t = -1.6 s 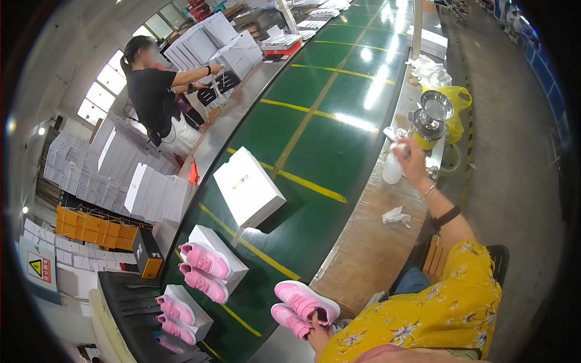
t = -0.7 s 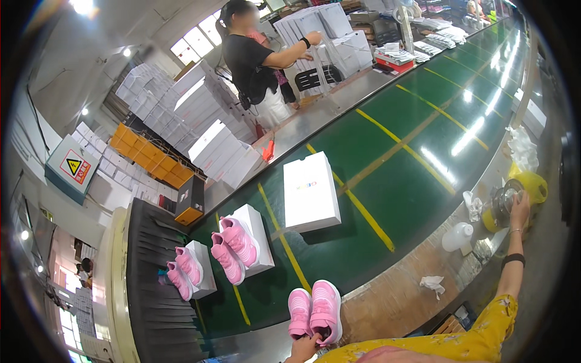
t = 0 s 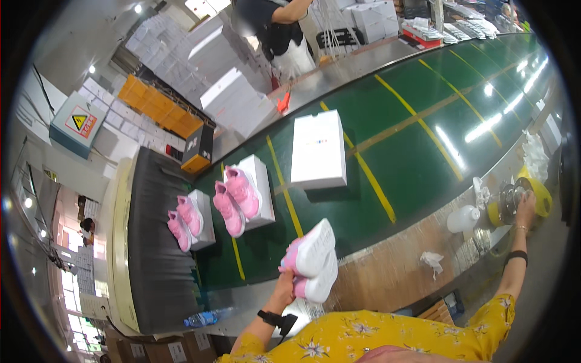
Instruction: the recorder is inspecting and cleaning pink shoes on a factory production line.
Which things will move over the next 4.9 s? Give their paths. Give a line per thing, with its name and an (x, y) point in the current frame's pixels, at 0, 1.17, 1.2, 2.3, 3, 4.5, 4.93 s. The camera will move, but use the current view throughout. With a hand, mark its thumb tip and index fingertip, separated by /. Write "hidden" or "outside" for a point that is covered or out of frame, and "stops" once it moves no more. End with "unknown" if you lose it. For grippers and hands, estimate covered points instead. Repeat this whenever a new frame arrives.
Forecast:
pink sneaker with white sole: (310, 250) (315, 277) (316, 277) (315, 293) (319, 279) (316, 281) (318, 284)
pink sneaker with white sole: (317, 281) (322, 308) (321, 310) (325, 313) (310, 316) stops
rolled white cloth wad: (524, 195) (312, 292) (306, 300) (309, 268) (298, 300) (309, 290) (315, 296)
left hand: (288, 265)/(299, 261) (285, 294)/(310, 287) (285, 294)/(310, 288) (290, 296)/(315, 292) (304, 294)/(319, 294) (306, 292)/(319, 297) (310, 297)/(321, 299)
right hand: (525, 192)/(530, 191) (308, 294)/(310, 286) (304, 297)/(306, 289) (302, 272)/(303, 267) (297, 290)/(295, 287) (304, 286)/(303, 282) (310, 288)/(309, 286)

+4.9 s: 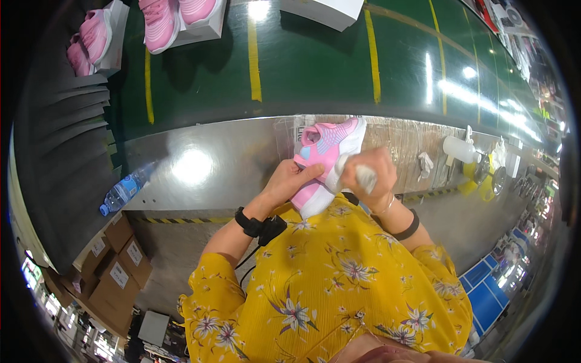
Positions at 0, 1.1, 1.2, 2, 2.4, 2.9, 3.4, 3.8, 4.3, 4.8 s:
pink sneaker with white sole: (330, 148) (329, 149) (329, 149) (325, 148) (327, 148) (324, 151) (309, 140) (311, 138) hidden hidden
pink sneaker with white sole: (313, 197) (311, 195) (310, 197) (309, 196) (312, 197) (318, 191) (313, 182) (306, 189) hidden hidden
rolled white cloth wad: (360, 174) (362, 175) (365, 158) (357, 170) (360, 174) (372, 127) (358, 145) (323, 168) (316, 179) (323, 169)
left hand: (320, 167)/(324, 170) (315, 166)/(319, 170) (311, 161)/(315, 162) (310, 164)/(315, 166) (313, 165)/(317, 168) (306, 165)/(312, 160) (263, 151)/(286, 147) (265, 151)/(290, 145) unknown
right hand: (347, 157)/(355, 157) (343, 163)/(354, 162) (348, 149)/(360, 147) (341, 161)/(351, 160) (347, 156)/(358, 153) (357, 122)/(364, 122) (353, 144)/(355, 140) (324, 169)/(330, 154) (325, 180)/(321, 168) (333, 174)/(325, 163)

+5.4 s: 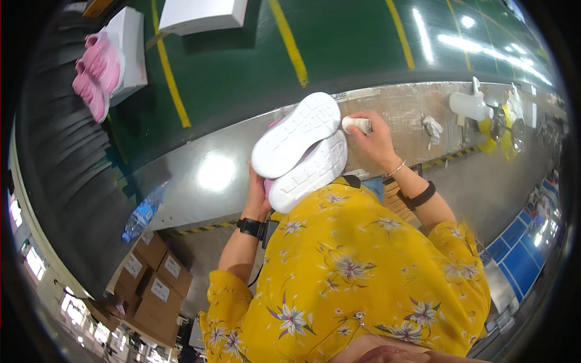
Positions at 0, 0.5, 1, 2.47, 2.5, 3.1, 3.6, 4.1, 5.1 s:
pink sneaker with white sole: (296, 134) (285, 136) (281, 135) (286, 125) (285, 126) (282, 125) (278, 123) (278, 124) (288, 118)
pink sneaker with white sole: (309, 172) (301, 170) (300, 170) (302, 161) (301, 161) (298, 158) (294, 156) (294, 156) (302, 156)
rolled white cloth wad: (357, 125) (375, 141) stops
crumpled white rag: (432, 130) (431, 122) (469, 121) (471, 126) (468, 124) (468, 124) (477, 125) (478, 119) (398, 114)
white plastic spray bottle: (469, 106) (469, 106) (469, 106) (483, 103) (480, 101) (479, 105) (454, 87) (456, 107) (462, 108)
left hand: (249, 158)/(273, 148) (244, 158)/(264, 146) (245, 161)/(266, 145) (247, 152)/(271, 141) (246, 153)/(271, 142) (242, 153)/(269, 140) (239, 152)/(265, 140) (239, 154)/(264, 142) (246, 142)/(273, 134)
right hand: (346, 132)/(350, 121) (420, 123)/(428, 115) (461, 123)/(466, 119) (479, 121)/(478, 113) (477, 120)/(475, 112) (474, 114)/(469, 102) (484, 108)/(486, 111) (470, 109)/(478, 109) (401, 110)/(400, 105)

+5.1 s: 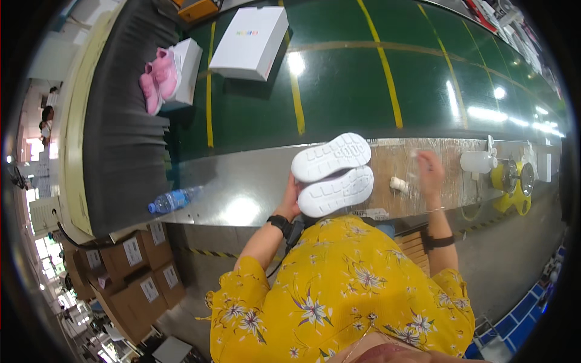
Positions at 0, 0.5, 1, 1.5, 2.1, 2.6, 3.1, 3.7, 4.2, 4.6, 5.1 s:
pink sneaker with white sole: (330, 157) (333, 162) (336, 168) stops
pink sneaker with white sole: (335, 191) (326, 203) (327, 206) (330, 206) (330, 206) (329, 206) (329, 206) (329, 206) (329, 207) (333, 205) (338, 201)
crumpled white rag: (417, 155) (318, 185) (318, 186) (320, 183) (320, 184) (319, 182) (321, 184) (320, 186) (319, 180) (332, 176) (414, 162)
right hand: (421, 158)/(421, 154) (326, 185)/(323, 179) (327, 187)/(324, 181) (331, 189)/(328, 183) (332, 188)/(330, 182) (329, 189)/(327, 183) (331, 191)/(330, 187) (330, 191)/(329, 187) (328, 186)/(327, 181) (343, 181)/(342, 177) (418, 168)/(420, 164)

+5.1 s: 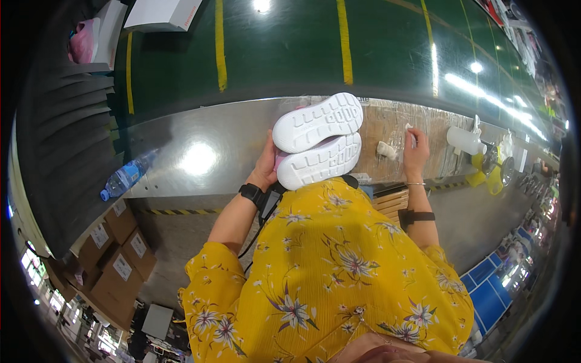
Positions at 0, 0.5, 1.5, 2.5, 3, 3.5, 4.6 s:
pink sneaker with white sole: (319, 162) (318, 162) hidden (319, 162) (314, 170) stops
crumpled white rag: (409, 129) (385, 134) (310, 145) (386, 133) (402, 141) stops
right hand: (408, 133)/(411, 130) (389, 133)/(391, 126) (321, 155)/(315, 146) (388, 134)/(389, 129) (335, 143)/(334, 135) (325, 145)/(327, 137) (334, 137)/(331, 135)

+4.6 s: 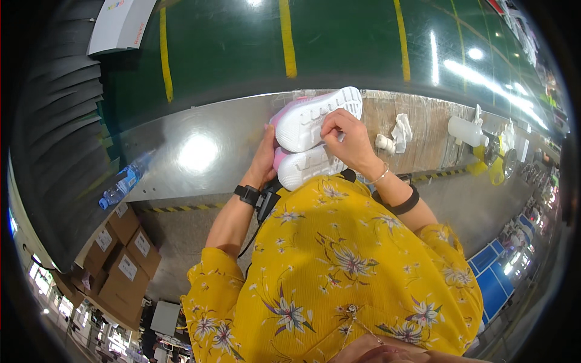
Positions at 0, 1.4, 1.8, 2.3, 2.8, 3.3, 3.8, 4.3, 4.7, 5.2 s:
pink sneaker with white sole: (316, 118) (343, 114) (340, 106) (331, 112) (331, 110) (336, 106) (317, 126) (300, 150) (305, 159) (313, 156)
pink sneaker with white sole: (310, 165) (280, 118) stops
white GEOX shoe box: (121, 24) (118, 13) (122, 21) (172, 110) (184, 125) stops
left hand: (272, 122)/(296, 123) (117, 42)/(119, 56) (136, 46)/(139, 56) (195, 153)/(191, 157) (285, 162)/(283, 146) (326, 151)/(324, 144) (273, 70)/(299, 74) (249, 86)/(274, 83) (256, 93)/(287, 95) (265, 99)/(287, 106)
right hand: (331, 133)/(328, 131) (349, 133)/(348, 131) (340, 113)/(339, 111) (343, 130)/(342, 122) (344, 135)/(351, 115) (362, 129)/(365, 116) (363, 140)/(360, 123) (344, 164)/(341, 152) (325, 177)/(330, 171) (336, 187)/(341, 184)

